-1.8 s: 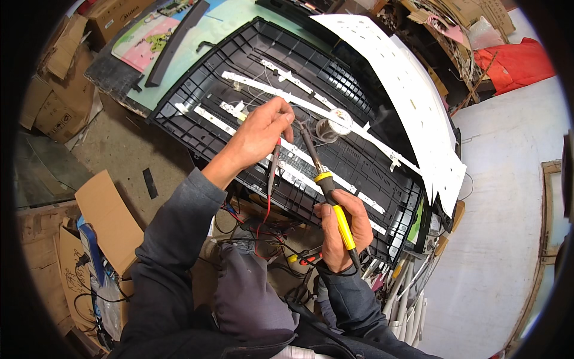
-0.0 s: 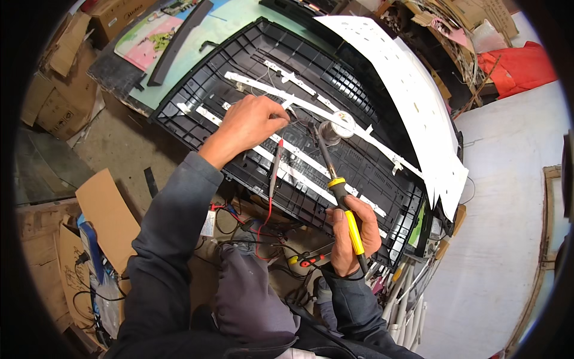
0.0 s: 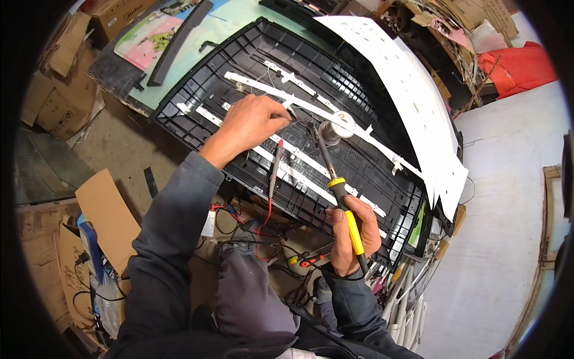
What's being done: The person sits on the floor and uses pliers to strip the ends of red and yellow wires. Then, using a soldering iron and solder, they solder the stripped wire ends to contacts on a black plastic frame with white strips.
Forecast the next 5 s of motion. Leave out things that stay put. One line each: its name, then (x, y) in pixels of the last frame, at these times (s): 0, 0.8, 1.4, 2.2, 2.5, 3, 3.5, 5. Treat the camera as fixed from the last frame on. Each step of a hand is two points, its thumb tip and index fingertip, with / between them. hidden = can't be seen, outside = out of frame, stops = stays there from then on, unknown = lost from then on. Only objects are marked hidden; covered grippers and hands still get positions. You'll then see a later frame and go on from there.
yellow and black soldering iron: (340, 191) (337, 188) (338, 185) (331, 178) stops
right hand: (337, 213)/(345, 200) (333, 210)/(342, 197) (338, 208)/(345, 193) (328, 199)/(337, 187) stops

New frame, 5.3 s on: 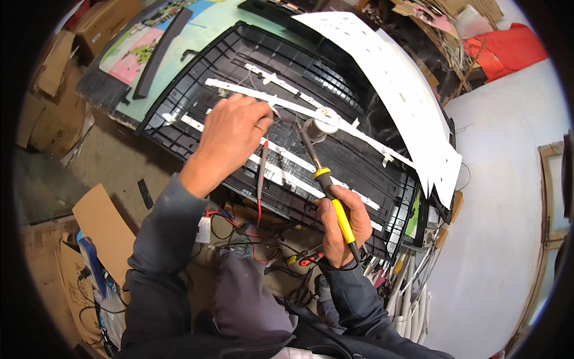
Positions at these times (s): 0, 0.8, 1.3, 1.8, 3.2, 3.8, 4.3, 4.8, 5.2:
yellow and black soldering iron: (326, 181) (356, 192) (364, 181) (379, 172) (391, 173) (379, 173) (370, 172) (370, 168) (374, 163)
short thin black wire: (276, 114) (303, 101) (320, 125) (349, 183) (308, 161) (306, 161) (315, 123) (307, 119) (308, 116)
left hand: (268, 121)/(264, 118) (302, 108)/(299, 110) (314, 123)/(318, 118) (352, 166)/(334, 121) (314, 170)/(315, 164) (311, 170)/(313, 163) (318, 134)/(321, 133) (303, 121)/(300, 125) (304, 117)/(297, 117)
right hand: (326, 202)/(332, 189) (350, 214)/(361, 199) (333, 206)/(346, 195) (349, 191)/(364, 195) (369, 192)/(383, 190) (351, 191)/(370, 190) (342, 190)/(360, 189) (346, 190)/(356, 187) (361, 194)/(363, 175)

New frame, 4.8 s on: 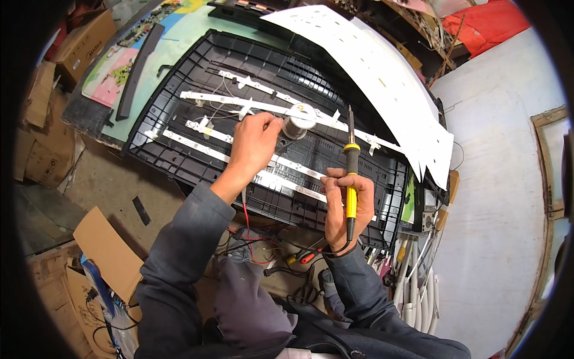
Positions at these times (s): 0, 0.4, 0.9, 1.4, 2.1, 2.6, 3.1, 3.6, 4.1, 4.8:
yellow and black soldering iron: (352, 159) (352, 153) (331, 151) (329, 148) (326, 148) (324, 148) (322, 147) (324, 148) (325, 149) (340, 149)
left hand: (279, 120)/(278, 124) (280, 117)/(274, 117) (280, 113)/(274, 116) (278, 114)/(274, 118) (278, 112)/(274, 116) (278, 113)/(274, 115) (278, 112)/(274, 116) (278, 112)/(274, 116) (279, 112)/(273, 116) (300, 130)/(295, 126)
right hand: (330, 184)/(339, 180) (342, 187)/(343, 168) (339, 181)/(342, 160) (342, 168)/(342, 155) (339, 166)/(339, 154) (337, 165)/(337, 153) (335, 165)/(335, 152) (337, 165)/(336, 153) (338, 166)/(337, 155) (351, 172)/(353, 157)

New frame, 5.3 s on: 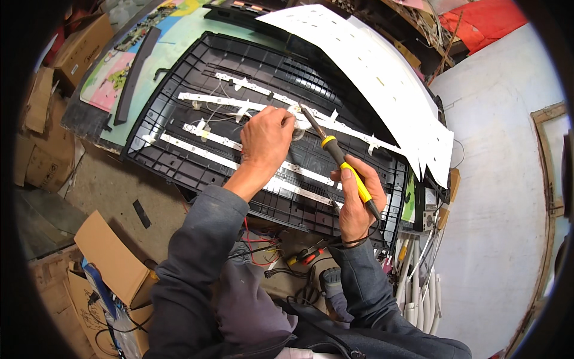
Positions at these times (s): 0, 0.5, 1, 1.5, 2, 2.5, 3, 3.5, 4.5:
yellow and black soldering iron: (335, 150) (331, 152) (331, 155) (330, 156) (332, 156) (333, 156) (354, 207) (375, 270) (103, 189)
left hand: (292, 118)/(287, 120) (290, 117)/(286, 120) (289, 116)/(284, 119) (289, 116)/(283, 118) (289, 116)/(284, 118) (289, 116)/(283, 118) (292, 117)/(285, 117) (290, 195)/(284, 198) (122, 196)/(118, 194)
right hand: (345, 171)/(348, 159) (343, 171)/(345, 159) (343, 173)/(343, 162) (341, 175)/(341, 164) (342, 175)/(343, 164) (342, 177)/(343, 165) (350, 236)/(362, 224) (367, 295)/(376, 292) (269, 263)/(261, 255)

